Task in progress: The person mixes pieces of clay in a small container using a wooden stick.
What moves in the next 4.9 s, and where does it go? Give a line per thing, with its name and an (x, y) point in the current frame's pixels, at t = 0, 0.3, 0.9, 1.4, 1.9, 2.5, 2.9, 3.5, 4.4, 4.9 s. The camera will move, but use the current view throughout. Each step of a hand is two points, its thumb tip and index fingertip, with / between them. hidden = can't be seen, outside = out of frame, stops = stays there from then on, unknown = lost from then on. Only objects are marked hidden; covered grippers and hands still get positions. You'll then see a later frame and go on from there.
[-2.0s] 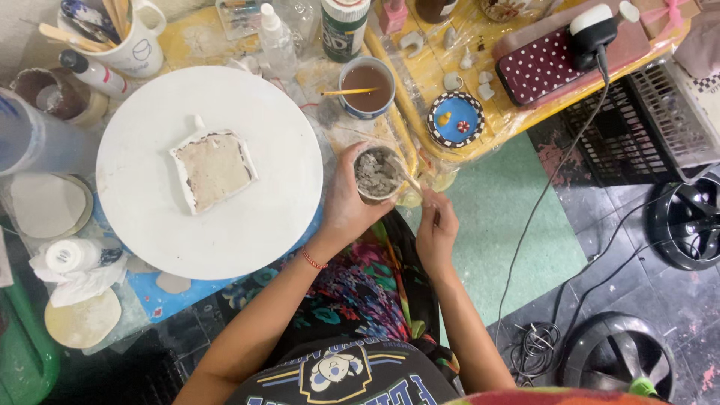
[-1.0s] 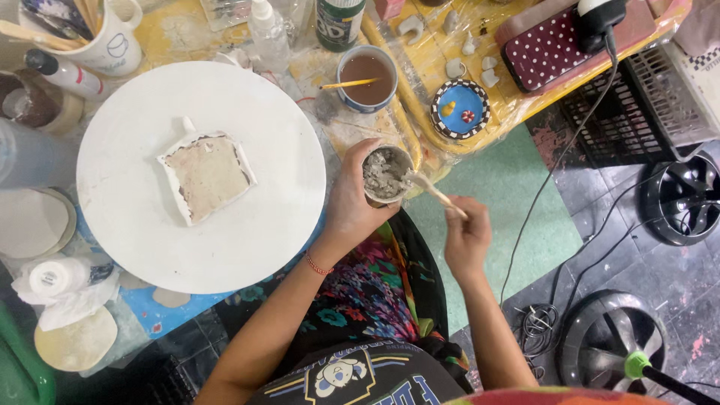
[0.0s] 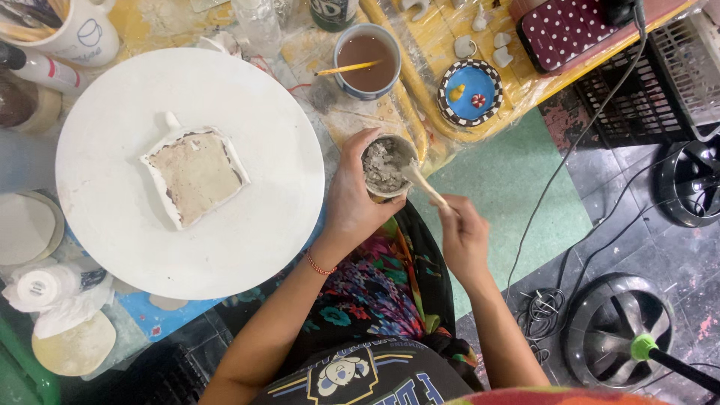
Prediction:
small paper cup of grey clay: (389, 166) (387, 166) (394, 170) (398, 172) (393, 170) (389, 167) (384, 167) (378, 163) (373, 164) (371, 164)
wooden stick: (429, 189) (429, 195) (476, 192) (437, 171) (421, 188) (416, 191) (407, 189) (390, 195) (401, 177) (387, 172)
left hand: (405, 193)/(376, 129) (402, 194)/(374, 128) (406, 195)/(386, 134) (405, 196)/(395, 136) (401, 192)/(391, 136) (399, 194)/(382, 132) (398, 192)/(376, 131) (401, 185)/(360, 127) (391, 189)/(356, 128) (389, 186)/(353, 126)
right hand: (443, 207)/(438, 203) (446, 207)/(445, 203) (497, 205)/(502, 197) (497, 195)/(456, 175) (440, 208)/(430, 188) (433, 189)/(421, 191) (421, 190)/(433, 189) (396, 191)/(398, 215) (426, 193)/(421, 178) (410, 195)/(400, 173)

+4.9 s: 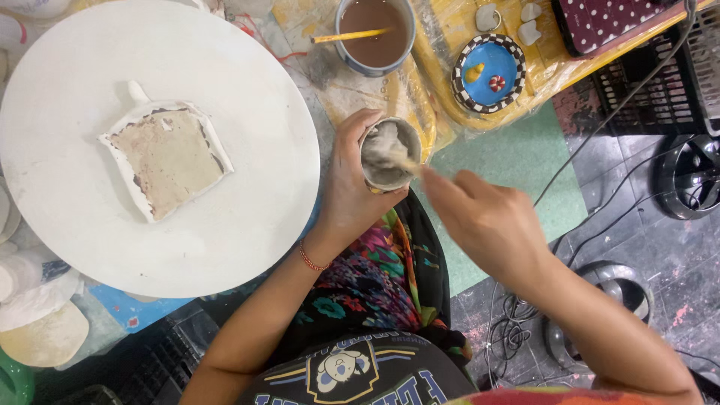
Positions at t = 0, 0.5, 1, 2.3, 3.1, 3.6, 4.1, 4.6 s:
wooden stick: (412, 168) (404, 170) (388, 163) (396, 172) (382, 167) (371, 158) (389, 168) (391, 174)
right hand: (435, 195)/(427, 170) (439, 204)/(418, 179) (425, 208)/(402, 179) (415, 202)/(419, 192) (407, 199)/(408, 190) (397, 203)/(395, 183) (402, 181)/(408, 173) (405, 186)/(410, 182)

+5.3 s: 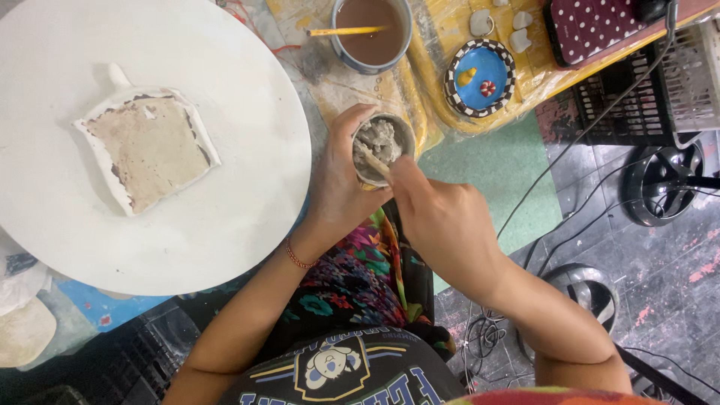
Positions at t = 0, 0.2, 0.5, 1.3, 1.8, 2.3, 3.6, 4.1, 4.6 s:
wooden stick: (380, 168) (380, 169) (373, 167) (378, 169) (381, 165) (375, 162) (398, 165) (404, 146) (405, 141)
right hand: (399, 188)/(401, 183) (400, 194)/(404, 189) (396, 212)/(389, 183) (402, 217)/(396, 184) (396, 188)/(402, 181) (392, 207)/(395, 189) (414, 193)/(415, 184) (414, 160)/(422, 156) (416, 158)/(422, 141)

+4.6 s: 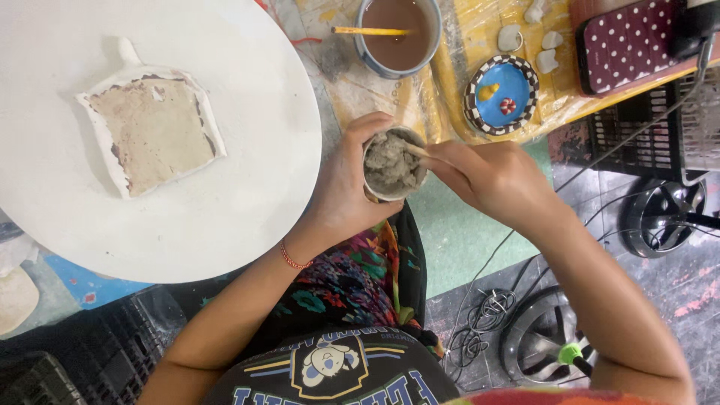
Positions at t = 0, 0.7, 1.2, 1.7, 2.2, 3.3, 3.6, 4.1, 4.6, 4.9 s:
wooden stick: (419, 152) (415, 140) (403, 153) (433, 176) (420, 150) (408, 170) (405, 163) (385, 178) (426, 184) (412, 154)
right hand: (428, 170)/(435, 154) (426, 149)/(461, 156) (416, 142)/(454, 139) (442, 185)/(447, 181) (421, 159)/(450, 151) (430, 178)/(449, 178) (422, 153)/(439, 159) (458, 186)/(438, 212) (562, 201)/(511, 220) (520, 166)/(477, 187)

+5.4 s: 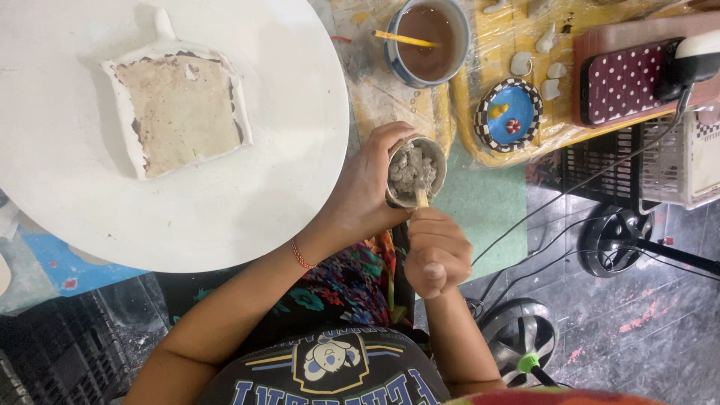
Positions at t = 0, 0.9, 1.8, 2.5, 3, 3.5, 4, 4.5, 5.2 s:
small paper cup of grey clay: (415, 171) (413, 173) (414, 184) (414, 183) (413, 184) (417, 188) (416, 186) stops
wooden stick: (422, 198) (419, 192) (411, 216) (423, 203) (427, 218) (444, 217) (415, 206) (427, 204) (425, 192)
left hand: (424, 203)/(410, 129) (415, 207)/(410, 132) (419, 214)/(416, 144) (418, 209)/(416, 146) (422, 214)/(412, 146) (416, 221)/(418, 152) (414, 216)/(417, 147) (415, 214)/(417, 145) (421, 210)/(414, 138)
right hand: (434, 263)/(428, 262) (541, 220)/(491, 224) (485, 263)/(448, 269) (522, 242)/(474, 252) (528, 229)/(489, 260) (563, 257)/(533, 256) (516, 281)/(469, 255) (547, 269)/(494, 253) (538, 233)/(485, 232)

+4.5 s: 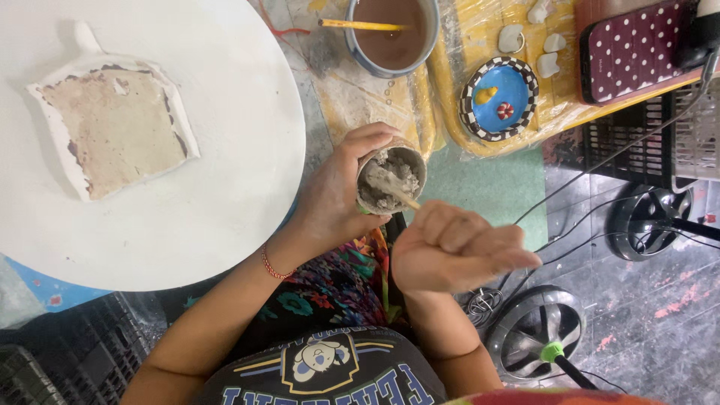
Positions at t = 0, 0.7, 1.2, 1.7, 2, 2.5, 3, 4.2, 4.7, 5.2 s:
wooden stick: (405, 199) (399, 187) (397, 189) (399, 191) (395, 182) (402, 184) (416, 206) (392, 194) (412, 200) (406, 190)
left hand: (396, 210)/(385, 137) (402, 205)/(382, 129) (398, 206)/(382, 129) (400, 208)/(384, 130) (400, 206)/(379, 125) stops
right hand: (536, 266)/(480, 249) (522, 227)/(469, 227) (533, 216)/(473, 222) (519, 250)/(466, 238) (523, 211)/(467, 216) (531, 210)/(474, 222) (418, 219)/(439, 218) (430, 239)/(403, 204) (447, 233)/(433, 213) (413, 205)/(422, 195)

